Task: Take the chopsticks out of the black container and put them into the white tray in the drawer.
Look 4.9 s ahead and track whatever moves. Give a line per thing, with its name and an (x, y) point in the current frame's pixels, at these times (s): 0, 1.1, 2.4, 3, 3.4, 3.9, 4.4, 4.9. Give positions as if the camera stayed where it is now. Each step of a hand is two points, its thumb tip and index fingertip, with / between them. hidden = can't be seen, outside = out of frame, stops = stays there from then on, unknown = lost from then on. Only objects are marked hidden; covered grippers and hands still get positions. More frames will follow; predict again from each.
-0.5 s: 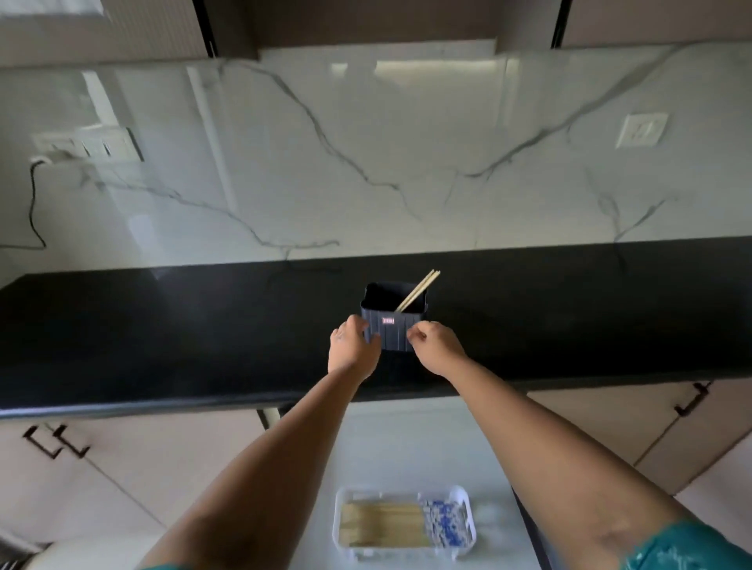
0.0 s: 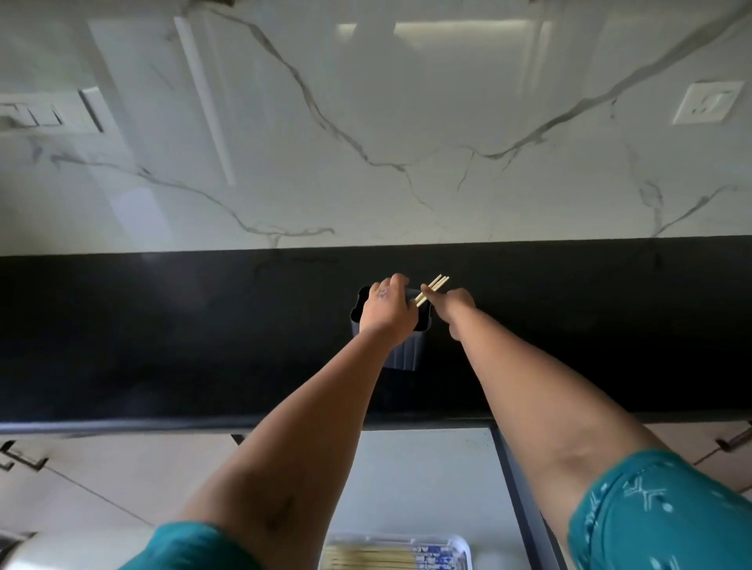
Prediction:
small bunch of wooden chopsticks: (424, 296) (392, 247) (377, 569) hidden hidden hidden hidden hidden
white plastic tray: (395, 557) (395, 557) (395, 557) (394, 566) (394, 568) stops
left hand: (409, 298)/(404, 280) (408, 267)/(407, 260) (318, 564)/(328, 560) (318, 565)/(321, 569) (315, 565)/(324, 554) (315, 558)/(315, 542) (317, 558)/(307, 545) (316, 559)/(305, 560)
right hand: (423, 285)/(446, 301) (385, 245)/(393, 239) outside/(427, 558) outside/(410, 544) (494, 563)/(483, 569) (480, 524)/(465, 542) (484, 527)/(479, 550) (487, 537)/(492, 564)

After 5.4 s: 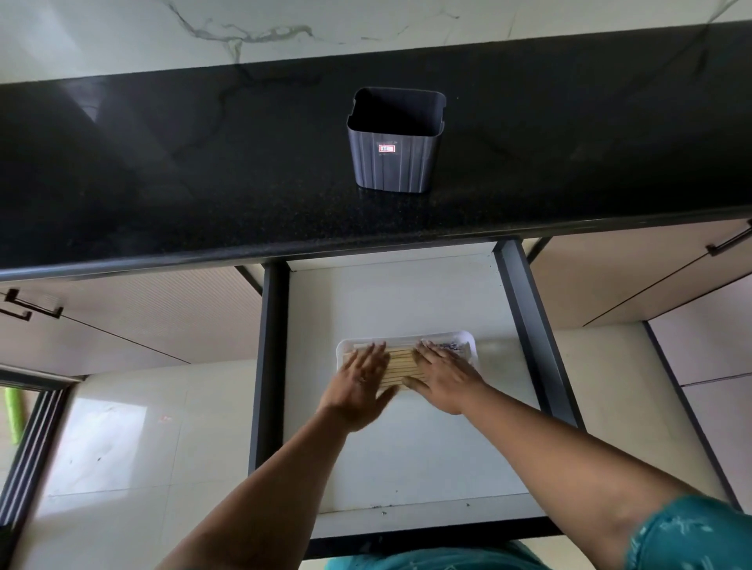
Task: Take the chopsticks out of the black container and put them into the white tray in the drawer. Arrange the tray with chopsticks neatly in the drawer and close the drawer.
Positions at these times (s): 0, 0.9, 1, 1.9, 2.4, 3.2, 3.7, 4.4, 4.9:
kitchen drawer with black handle: (411, 378) (411, 378) (411, 378) (411, 378) (411, 378) (411, 378) (411, 378) (411, 378) (414, 410)
left hand: (396, 383)/(385, 349) (398, 393)/(377, 352) (395, 390)/(378, 348) (395, 389)/(378, 349) (390, 386)/(376, 353) (359, 350)/(356, 358) (340, 354)/(351, 376) (347, 413)/(335, 402) (344, 555)/(326, 546)
right hand: (405, 378)/(415, 350) (419, 369)/(432, 347) (417, 368)/(431, 345) (419, 364)/(436, 354) (420, 370)/(431, 350) (463, 374)/(460, 365) (470, 365)/(472, 372) (492, 429)/(502, 403) outside/(509, 551)

